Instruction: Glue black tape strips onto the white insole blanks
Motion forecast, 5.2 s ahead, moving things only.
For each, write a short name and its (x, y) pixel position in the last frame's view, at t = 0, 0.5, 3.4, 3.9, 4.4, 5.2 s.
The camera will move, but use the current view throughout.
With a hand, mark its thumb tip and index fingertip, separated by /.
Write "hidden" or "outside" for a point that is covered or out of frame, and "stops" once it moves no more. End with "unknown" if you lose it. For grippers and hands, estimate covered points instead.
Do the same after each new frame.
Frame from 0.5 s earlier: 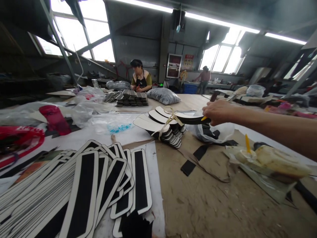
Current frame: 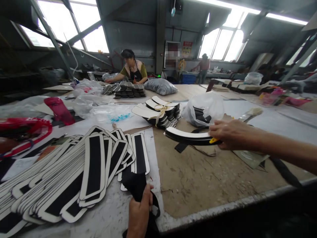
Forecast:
yellow-handled glue brush: (220, 138) (230, 169) (243, 128) (255, 131) (240, 143) (204, 173)
bunch of black tape strips: (137, 186) hidden hidden hidden (156, 179) (156, 183)
small stack of white insole blanks: (191, 137) (184, 175) (187, 177) stops
right hand: (220, 141)/(215, 140) (217, 173)/(205, 171) (236, 129)/(235, 129) (253, 127)/(250, 128) unknown

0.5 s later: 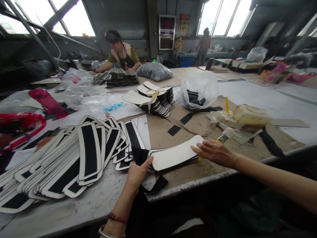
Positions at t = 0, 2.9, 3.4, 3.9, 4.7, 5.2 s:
yellow-handled glue brush: (215, 145) (233, 107) (246, 109) (228, 121) (189, 150) (208, 139)
right hand: (203, 150)/(192, 150) (227, 109)/(226, 109) (244, 105)/(241, 107) unknown

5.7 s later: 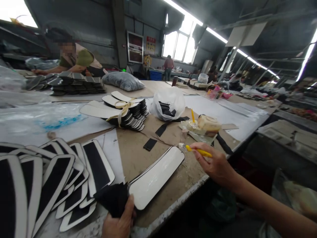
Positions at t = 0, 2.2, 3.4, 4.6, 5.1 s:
yellow-handled glue brush: (195, 149) (189, 164) (160, 170) (185, 151) (189, 148)
bunch of black tape strips: hidden outside (116, 200) (114, 202) (113, 202)
black tape strip: hidden (183, 179) (160, 188) (156, 180) (157, 177)
right hand: (194, 154)/(190, 150) (174, 166)/(179, 170) (147, 189)/(150, 184) (170, 158)/(173, 155) (174, 151)/(176, 147)

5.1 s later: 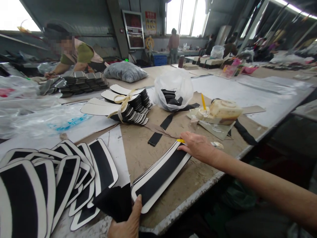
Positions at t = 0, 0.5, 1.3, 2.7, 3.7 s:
yellow-handled glue brush: (198, 143) (195, 144) (210, 155) (216, 186) (215, 183)
bunch of black tape strips: (116, 202) (116, 202) (109, 211) outside outside
white insole blank: (161, 175) (161, 175) (169, 172) (158, 210) (161, 208)
black tape strip: (161, 175) (163, 174) (171, 169) (161, 200) (162, 202)
right hand: (180, 146)/(182, 141) (187, 143)/(189, 148) (189, 143)/(198, 148) (189, 169)/(200, 172) (193, 171)/(196, 175)

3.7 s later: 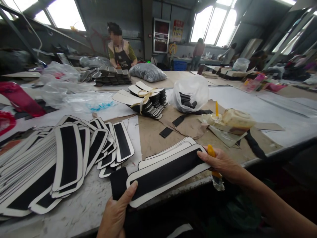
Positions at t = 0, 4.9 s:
yellow-handled glue brush: (214, 167) (206, 141)
white insole blank: (168, 175) (93, 144)
black tape strip: (168, 174) (93, 144)
right hand: (198, 154)/(199, 161) (200, 141)/(200, 143)

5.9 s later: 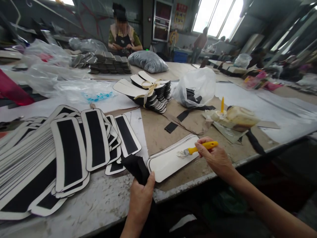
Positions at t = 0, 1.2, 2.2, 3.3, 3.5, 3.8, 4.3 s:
yellow-handled glue brush: (197, 149) (185, 164) (221, 149) (202, 184) (193, 198) (196, 188) (215, 151)
bunch of black tape strips: (137, 169) (138, 174) (137, 174) (148, 190) (156, 193) (171, 197) (138, 209)
black tape strip: hidden hidden hidden hidden hidden (182, 183) (208, 168)
left hand: (154, 171)/(151, 174) (155, 173)/(155, 184) (155, 174)/(155, 187) (162, 190)/(170, 198) (174, 192)/(180, 209) (190, 202)/(194, 212) (159, 199)/(154, 201)
right hand: (196, 143)/(197, 145) (185, 161)/(185, 167) (218, 150)/(216, 147) (188, 181)/(187, 185) (174, 190)/(176, 193) (187, 175)/(186, 181) (198, 148)/(200, 153)

